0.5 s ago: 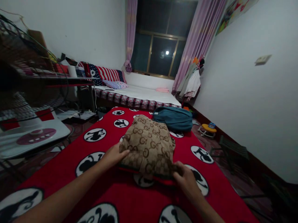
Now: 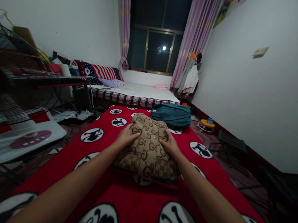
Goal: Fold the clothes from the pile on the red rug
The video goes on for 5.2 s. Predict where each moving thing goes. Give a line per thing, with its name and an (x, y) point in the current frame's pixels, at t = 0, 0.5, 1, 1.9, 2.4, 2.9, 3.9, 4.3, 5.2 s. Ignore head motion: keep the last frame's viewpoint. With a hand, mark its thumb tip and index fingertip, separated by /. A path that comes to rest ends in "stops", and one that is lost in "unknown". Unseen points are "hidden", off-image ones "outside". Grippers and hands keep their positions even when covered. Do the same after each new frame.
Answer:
beige patterned jacket: (148, 149) (151, 152) (149, 154) (149, 154) (149, 154) (150, 155) (148, 156) (150, 155) (149, 153)
left hand: (139, 133)/(134, 124) (138, 141)/(138, 135) (145, 145)/(141, 132) (143, 143)/(139, 136) (143, 143)/(139, 136) unknown
right hand: (163, 138)/(165, 129) (165, 139)/(162, 133) (138, 133)/(137, 127) (157, 137)/(155, 132) (158, 137)/(156, 133) (158, 137)/(156, 133) (159, 137)/(157, 133) (160, 137)/(157, 134) (163, 133)/(175, 128)

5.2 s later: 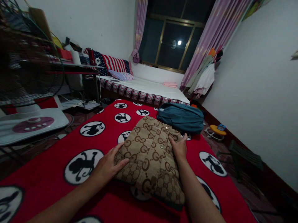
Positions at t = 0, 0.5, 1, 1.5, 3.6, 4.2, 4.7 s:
beige patterned jacket: (151, 158) (161, 150) (156, 155) (157, 157) hidden (176, 112) (110, 106)
stack of teal, pink and yellow clothes: (181, 118) (181, 118) (181, 118) (181, 118) (181, 118) (171, 124) (129, 94)
left hand: (128, 157)/(125, 143) (134, 121)/(136, 111) (136, 139)/(132, 129) (134, 151)/(130, 131) (156, 125)/(157, 120) (157, 119)/(153, 114) (110, 107)/(104, 97)
right hand: (170, 137)/(184, 132) (195, 149)/(196, 144) (191, 159)/(196, 155) (184, 163)/(187, 149) unknown

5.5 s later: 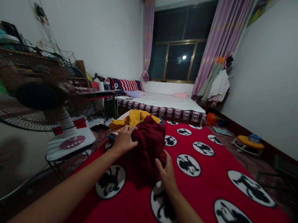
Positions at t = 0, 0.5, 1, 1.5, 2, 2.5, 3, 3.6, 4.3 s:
stack of teal, pink and yellow clothes: (132, 120) (132, 120) (140, 129) (139, 128) (132, 125) (135, 125) (133, 126) (127, 140) (127, 140)
maroon shirt: (149, 144) (148, 144) (204, 162) (204, 161) (204, 161) (204, 161) (204, 161) (200, 166) (189, 170)
left hand: (136, 140)/(137, 132) (139, 132)/(138, 127) (140, 127)/(134, 120) (139, 132)/(132, 124) (135, 132)/(128, 125) (134, 127)/(131, 122) (127, 128)/(128, 123) (137, 159)/(131, 148) (125, 155)/(126, 148)
right hand: (157, 159)/(163, 149) (151, 157)/(150, 154) (193, 138)/(197, 131) (165, 131)/(163, 135) (146, 124)/(151, 118) (145, 133)/(151, 130) (152, 151)/(152, 144) (203, 173)/(203, 166) (179, 163)/(176, 161)

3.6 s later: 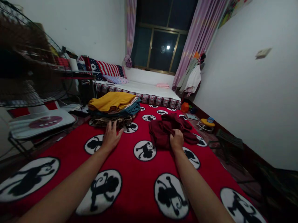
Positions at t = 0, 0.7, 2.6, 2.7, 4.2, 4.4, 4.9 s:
maroon shirt: (170, 130) (160, 125) (167, 130) (172, 124) (162, 137) (163, 138) (149, 130)
left hand: (122, 129)/(116, 121) (111, 123)/(111, 120) (135, 102)/(136, 101) unknown
right hand: (171, 133)/(172, 130) (153, 119)/(152, 121) (206, 107)/(205, 111) (195, 104)/(196, 104) (166, 157)/(156, 146) (164, 160)/(155, 155) (174, 153)/(166, 148)

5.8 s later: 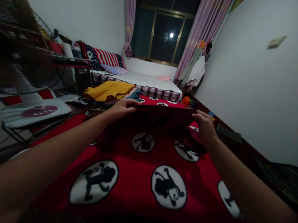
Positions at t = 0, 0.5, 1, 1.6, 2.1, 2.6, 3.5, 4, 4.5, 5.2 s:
maroon shirt: (158, 119) (158, 146) (160, 144) (155, 142) (153, 141) (154, 144) (158, 123) (149, 122) (156, 131) (158, 127)
left hand: (137, 111)/(141, 108) (139, 151)/(142, 151) (158, 145)/(160, 136) (151, 126)/(153, 125) (122, 122)/(128, 127) (141, 121)/(142, 111) (136, 120)/(140, 118) (113, 114)/(121, 114) (129, 129)/(130, 129) (124, 135)/(134, 138)
right hand: (190, 116)/(189, 116) (185, 150)/(184, 149) (200, 131)/(199, 129) (171, 121)/(176, 117) (171, 122)/(178, 118) (171, 124)/(176, 122) (148, 135)/(148, 127) (158, 131)/(154, 131) (155, 150)/(149, 146) (196, 150)/(187, 147)

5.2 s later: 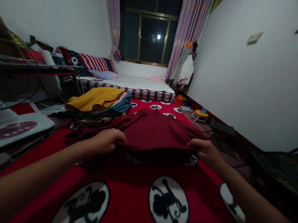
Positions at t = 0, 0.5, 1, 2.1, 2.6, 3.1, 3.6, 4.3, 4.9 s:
maroon shirt: (151, 133) (147, 146) (147, 146) (147, 144) (146, 142) (148, 142) (148, 142) (151, 146) (149, 147)
left hand: (114, 148)/(126, 150) (156, 136)/(155, 127) (137, 115)/(140, 115) (140, 112)/(139, 109) (141, 113)/(142, 114) (143, 115)/(144, 111) (150, 123)/(147, 118) (152, 124)/(149, 118) (142, 118)/(139, 114)
right hand: (194, 154)/(184, 152) (153, 127)/(153, 121) (155, 126)/(152, 125) (154, 127)/(152, 125) (154, 127)/(152, 125) (154, 127)/(152, 125) (157, 124)/(154, 123) (167, 116)/(167, 116) (158, 118)/(161, 115)

